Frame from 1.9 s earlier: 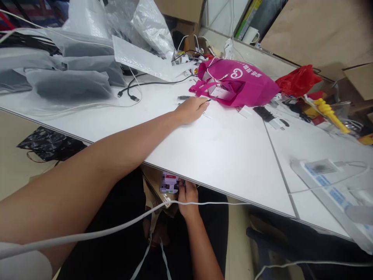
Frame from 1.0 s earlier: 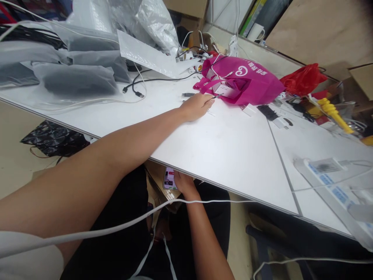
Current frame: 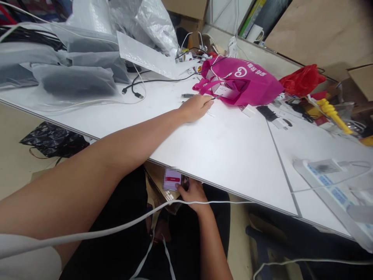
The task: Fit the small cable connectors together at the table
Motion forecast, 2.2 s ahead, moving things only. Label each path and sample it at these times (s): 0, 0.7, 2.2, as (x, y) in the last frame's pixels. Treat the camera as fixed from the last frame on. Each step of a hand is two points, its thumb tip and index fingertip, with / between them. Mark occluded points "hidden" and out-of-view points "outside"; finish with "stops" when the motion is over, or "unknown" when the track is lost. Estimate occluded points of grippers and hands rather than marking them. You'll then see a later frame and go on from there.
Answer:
right hand: (177, 184)/(180, 183) (177, 185)/(180, 183) (182, 178)/(175, 174)

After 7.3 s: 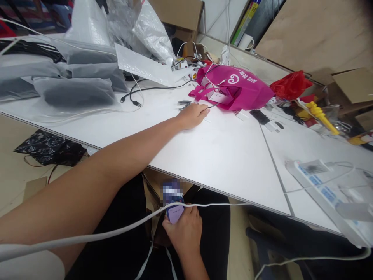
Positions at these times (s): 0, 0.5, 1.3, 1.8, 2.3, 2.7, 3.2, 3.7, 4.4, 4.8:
smartphone: (173, 201) (173, 201) (173, 191) stops
thin black pen: (206, 109) (206, 109) (206, 109) (204, 101) (202, 100) (202, 101) (195, 117) (194, 118) (209, 109) (208, 101)
left hand: (208, 110)/(203, 117) (208, 110)/(202, 117) (209, 110)/(203, 117) (208, 101)/(204, 111) (206, 98)/(202, 109) (206, 98)/(204, 108) (207, 104)/(210, 110) (205, 106)/(208, 110) (214, 105)/(213, 114) (207, 99)/(209, 109)
right hand: (173, 215)/(182, 208) (173, 216)/(182, 208) (165, 200)/(178, 198) (226, 111)/(222, 117) (205, 120)/(206, 120) (206, 123)/(208, 123) (215, 116)/(216, 121) (223, 103)/(219, 111) (214, 97)/(205, 100) unknown

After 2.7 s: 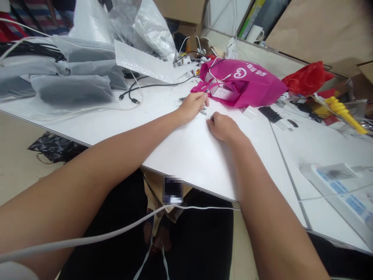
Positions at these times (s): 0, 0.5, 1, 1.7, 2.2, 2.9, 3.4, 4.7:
smartphone: (173, 191) (173, 191) (173, 191) (173, 191) (173, 191) (170, 180) (169, 181) (171, 192)
thin black pen: (204, 96) (196, 115) (195, 115) (212, 105) (210, 97) (207, 94) (209, 95) (207, 102)
left hand: (208, 93)/(206, 105) (209, 100)/(212, 106) (208, 102)/(210, 106) (217, 101)/(216, 111) (210, 95)/(211, 105) (207, 95)/(209, 104) (207, 96)/(209, 104) (213, 100)/(210, 108)
right hand: (209, 121)/(211, 121) (219, 113)/(219, 119) (228, 99)/(223, 108) (218, 92)/(208, 96) unknown

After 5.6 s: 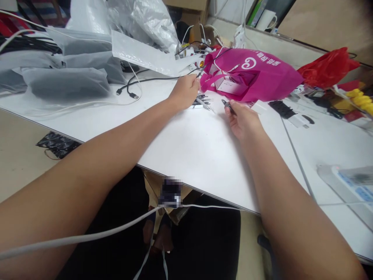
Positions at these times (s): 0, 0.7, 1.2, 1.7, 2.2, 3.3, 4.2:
thin black pen: (198, 76) (198, 89) (197, 83) (197, 86) (212, 97) (217, 101) (213, 104)
gray pen barrel: (228, 107) (212, 115) (212, 115) (213, 115) (228, 99) (236, 97) (230, 101)
left hand: (199, 79)/(197, 90) (206, 87)/(204, 93) (201, 83)/(193, 92) (202, 88)/(195, 98) (213, 101)/(217, 102) (214, 106)/(223, 106) (216, 109)/(214, 115)
right hand: (227, 100)/(232, 104) (227, 107)/(228, 104) (220, 109)/(221, 106) (213, 119)/(206, 116) (226, 98)/(227, 99) (230, 86)/(232, 98) (209, 96)/(221, 104)

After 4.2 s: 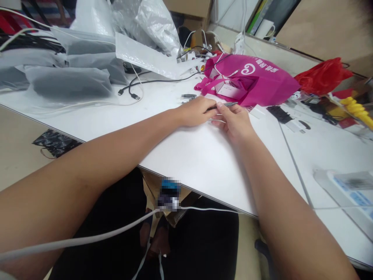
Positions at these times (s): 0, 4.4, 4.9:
thin black pen: (213, 107) (220, 99) (215, 104)
left hand: (216, 113)/(213, 118) (222, 101)/(211, 111) (218, 108)/(216, 116)
right hand: (210, 99)/(221, 107) (220, 74)/(219, 83) (214, 94)/(222, 107)

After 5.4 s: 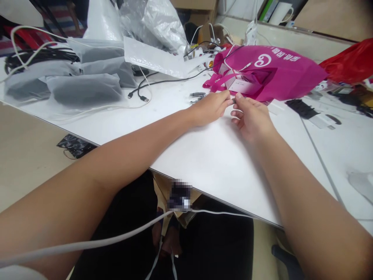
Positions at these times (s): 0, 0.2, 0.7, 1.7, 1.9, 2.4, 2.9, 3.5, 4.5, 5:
left hand: (231, 101)/(227, 108) (231, 108)/(230, 107) (232, 107)/(223, 110) (240, 102)/(231, 112) (241, 103)/(231, 113) (239, 103)/(231, 113) (238, 104)/(230, 114) (237, 104)/(229, 114) (235, 105)/(230, 113) (229, 107)/(228, 109)
right hand: (229, 89)/(237, 103) (228, 90)/(237, 106) (236, 85)/(241, 100) (238, 80)/(243, 99) (234, 83)/(246, 103) (231, 87)/(241, 102) (231, 84)/(240, 102) (231, 86)/(243, 104) (232, 85)/(243, 104) (231, 84)/(239, 101)

